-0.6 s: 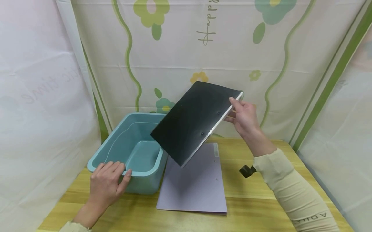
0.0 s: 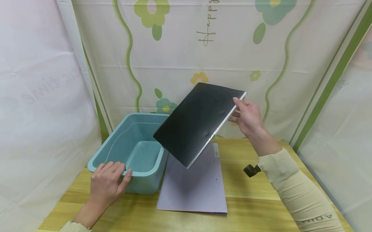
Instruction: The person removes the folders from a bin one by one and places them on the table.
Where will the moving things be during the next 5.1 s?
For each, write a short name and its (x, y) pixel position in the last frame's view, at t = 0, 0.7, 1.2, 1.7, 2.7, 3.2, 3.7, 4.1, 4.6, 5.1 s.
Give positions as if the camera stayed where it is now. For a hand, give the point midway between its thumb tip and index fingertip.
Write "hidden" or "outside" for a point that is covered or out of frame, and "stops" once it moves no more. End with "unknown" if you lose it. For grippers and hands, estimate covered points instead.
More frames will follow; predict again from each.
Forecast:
black folder: (199, 122) (204, 124) (207, 125) (210, 127) (217, 128) (221, 129) (225, 131) (227, 134) (230, 136) (233, 138)
right hand: (233, 100) (237, 101) (241, 100) (246, 100) (253, 100) (257, 101) (260, 104) (260, 106) (262, 108) (264, 111)

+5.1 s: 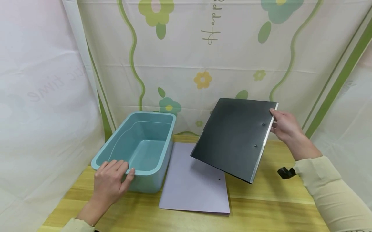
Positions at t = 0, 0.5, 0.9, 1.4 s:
black folder: (236, 138) (240, 141) (243, 143) (245, 146)
right hand: (269, 111) (272, 113) (274, 115) (276, 119)

